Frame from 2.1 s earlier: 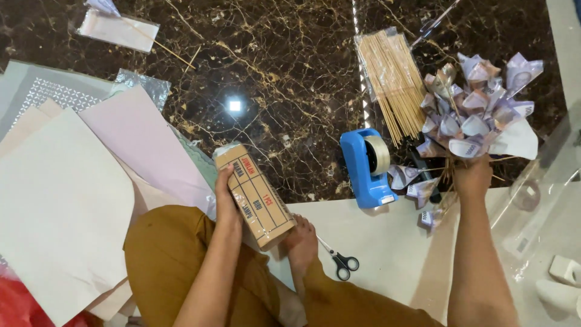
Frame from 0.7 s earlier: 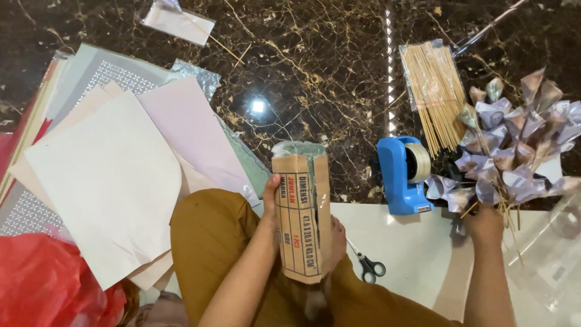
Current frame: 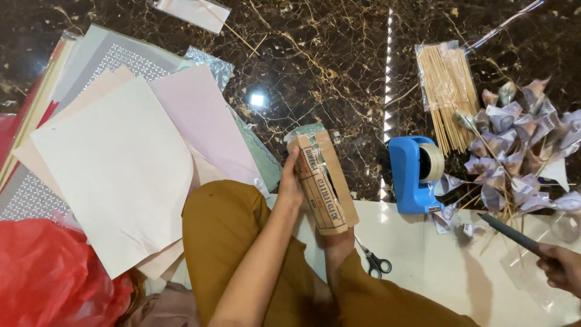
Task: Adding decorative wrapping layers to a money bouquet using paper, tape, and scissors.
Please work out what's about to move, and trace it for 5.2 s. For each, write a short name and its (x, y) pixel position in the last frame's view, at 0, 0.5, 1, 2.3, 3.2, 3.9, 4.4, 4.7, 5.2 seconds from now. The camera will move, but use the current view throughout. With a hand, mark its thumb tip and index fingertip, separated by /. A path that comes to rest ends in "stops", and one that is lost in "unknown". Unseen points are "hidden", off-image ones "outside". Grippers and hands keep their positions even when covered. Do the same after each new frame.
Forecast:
cardboard-wrapped foam block: (321, 180) (322, 193) (309, 186) (327, 163) (331, 167) stops
dark utility knife: (519, 239) (431, 180) (425, 169) (406, 180) (363, 201) (357, 197) stops
left hand: (299, 152)/(307, 148) (324, 165)/(311, 159) (316, 166)/(292, 155) (327, 175)/(314, 155) (334, 185)/(315, 167) stops
right hand: (546, 244)/(535, 254) (450, 197)/(437, 187) (434, 188)/(423, 170) (416, 191)/(403, 194) (371, 219)/(367, 203) (368, 218)/(360, 202) stops

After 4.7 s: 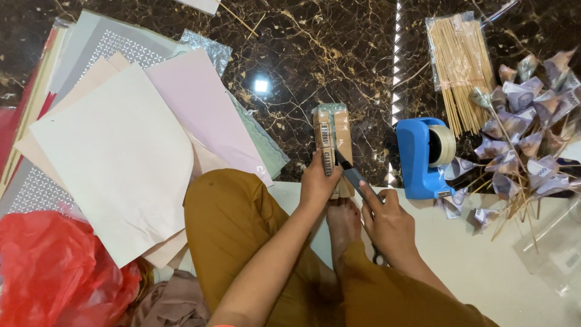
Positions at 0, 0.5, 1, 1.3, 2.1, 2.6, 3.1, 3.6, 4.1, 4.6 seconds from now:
dark utility knife: (358, 180) (358, 180) (358, 180) (357, 178) (360, 174) (421, 133) (363, 182) (360, 180) (361, 177) (364, 170)
right hand: (368, 202)/(362, 184) (368, 202)/(362, 185) (368, 202)/(362, 184) (367, 199)/(361, 182) (371, 193)/(365, 178) (428, 159)/(431, 137) (372, 202)/(370, 186) (368, 198)/(366, 181) (369, 195)/(365, 179) (374, 185)/(370, 172)

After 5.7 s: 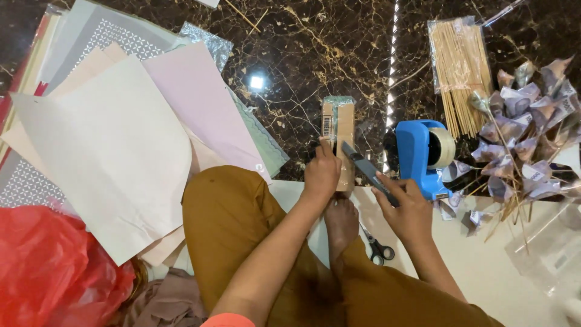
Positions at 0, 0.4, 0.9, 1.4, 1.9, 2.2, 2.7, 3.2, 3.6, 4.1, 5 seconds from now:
dark utility knife: (371, 174) (362, 176) (358, 176) (434, 127) (372, 165) (367, 152) (363, 174) (350, 177) (349, 176) (353, 176) (370, 176)
right hand: (374, 191)/(378, 178) (366, 191)/(368, 178) (361, 192)/(363, 177) (430, 151)/(438, 132) (371, 185)/(373, 176) (351, 173)/(359, 166) (362, 190)/(362, 183) (356, 195)/(356, 172) (354, 193)/(355, 170) (360, 192)/(357, 170) (382, 190)/(376, 171)

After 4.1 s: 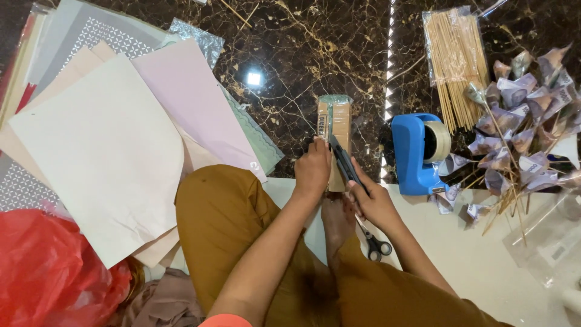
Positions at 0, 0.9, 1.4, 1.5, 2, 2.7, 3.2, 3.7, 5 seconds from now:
dark utility knife: (348, 168) (364, 168) (363, 163) (362, 164) (361, 165) (358, 164) (358, 163) (452, 131) (372, 160)
left hand: (325, 147)/(317, 140) (322, 148)/(315, 139) (325, 154)/(319, 146) (326, 152)/(319, 145) (331, 148)/(325, 135) (331, 151)/(326, 141) (331, 151)/(325, 142) (321, 154)/(326, 138) (333, 153)/(337, 137)
right hand: (355, 184)/(351, 162) (377, 182)/(371, 162) (368, 180)/(366, 162) (368, 181)/(366, 164) (367, 182)/(364, 164) (366, 180)/(363, 163) (365, 178)/(362, 160) (446, 156)/(461, 133) (379, 181)/(376, 161)

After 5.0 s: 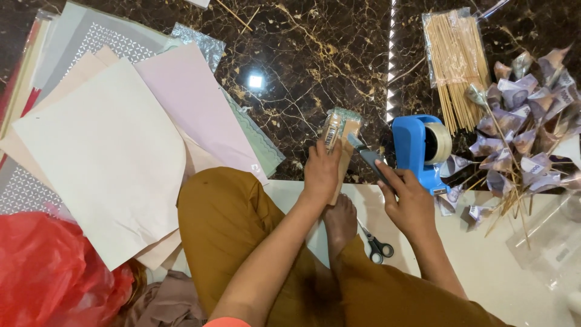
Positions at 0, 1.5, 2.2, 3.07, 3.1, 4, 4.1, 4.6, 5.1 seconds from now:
dark utility knife: (373, 163) (368, 159) (436, 114) (366, 115) (367, 115) (376, 156) (376, 158) (364, 160) (362, 159)
right hand: (380, 184)/(377, 164) (379, 176)/(372, 162) (424, 131)/(448, 112) (344, 138)/(361, 134) (344, 137)/(361, 134) (382, 169)/(381, 156) (382, 173)/(380, 161) (373, 174)/(371, 161) (371, 173)/(368, 161)

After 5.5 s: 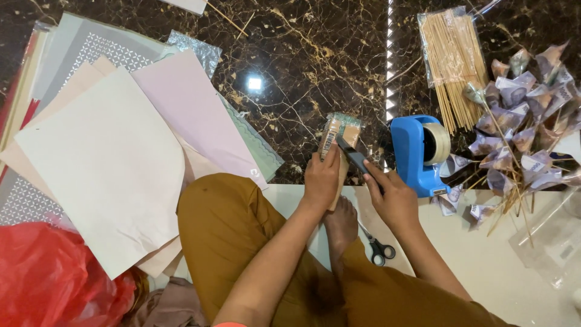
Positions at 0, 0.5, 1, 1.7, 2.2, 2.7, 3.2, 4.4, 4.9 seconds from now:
dark utility knife: (360, 163) (360, 163) (364, 155) (431, 132) (371, 185) (370, 162) (364, 161) (447, 128) (358, 165)
left hand: (331, 162)/(336, 149) (332, 162)/(338, 150) (335, 160)/(339, 150) (324, 164)/(329, 151) (339, 156)/(321, 142) (333, 155)/(321, 140) (333, 153)/(322, 138) (333, 157)/(326, 131) (332, 154)/(330, 136)
right hand: (368, 177)/(365, 163) (365, 177)/(365, 162) (374, 169)/(373, 157) (439, 140)/(441, 137) (384, 176)/(372, 175) (376, 178)/(375, 164) (369, 173)/(367, 162) (448, 138)/(455, 117) (368, 176)/(364, 160)

